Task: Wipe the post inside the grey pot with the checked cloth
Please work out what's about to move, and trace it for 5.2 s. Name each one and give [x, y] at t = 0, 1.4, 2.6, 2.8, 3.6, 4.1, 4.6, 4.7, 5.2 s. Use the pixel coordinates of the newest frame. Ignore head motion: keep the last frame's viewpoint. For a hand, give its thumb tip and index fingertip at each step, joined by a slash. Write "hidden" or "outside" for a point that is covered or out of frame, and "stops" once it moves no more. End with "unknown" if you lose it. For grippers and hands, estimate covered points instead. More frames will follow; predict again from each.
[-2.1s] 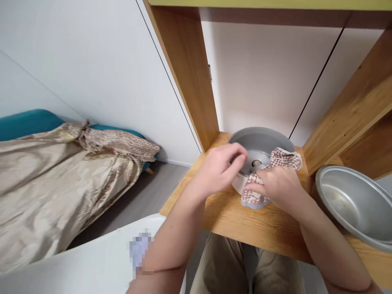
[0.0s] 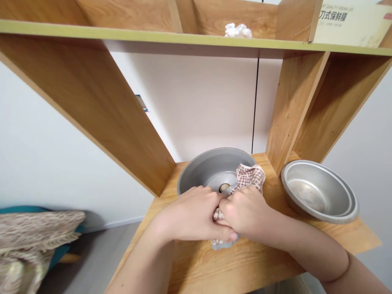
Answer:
right hand: [213, 219]/[228, 215] [214, 222]/[232, 216] [219, 223]/[237, 214] [216, 221]/[233, 214] [219, 227]/[238, 212] stops

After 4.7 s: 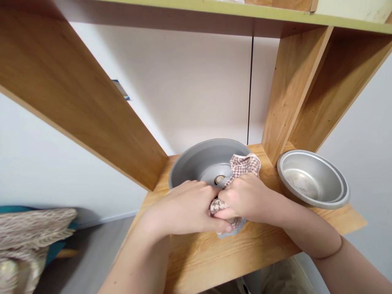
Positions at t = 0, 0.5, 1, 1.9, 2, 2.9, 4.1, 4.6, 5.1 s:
left hand: [231, 228]/[209, 221] [231, 229]/[210, 219] [228, 226]/[203, 224] [228, 226]/[204, 225] [228, 226]/[206, 225] [223, 213]/[216, 209] [222, 216]/[215, 214] [221, 217]/[206, 220] [222, 222]/[206, 218]
right hand: [213, 216]/[231, 208] [215, 218]/[232, 205] [209, 212]/[223, 208] [208, 210]/[223, 204] [209, 211]/[224, 207] [224, 220]/[235, 198] [216, 229]/[230, 199] [213, 228]/[233, 202] [206, 222]/[230, 201]

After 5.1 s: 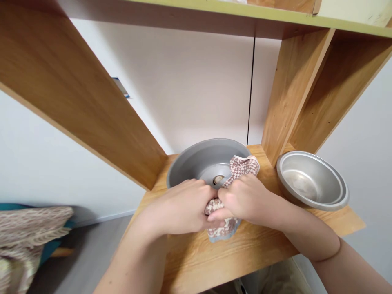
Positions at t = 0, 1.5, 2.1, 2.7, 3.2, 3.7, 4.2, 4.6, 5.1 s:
right hand: [205, 222]/[229, 202] [210, 223]/[233, 204] [209, 224]/[233, 204] [207, 226]/[230, 206] [207, 224]/[229, 205] [207, 229]/[229, 206] [202, 227]/[226, 206] [213, 227]/[234, 203] [203, 225]/[226, 205]

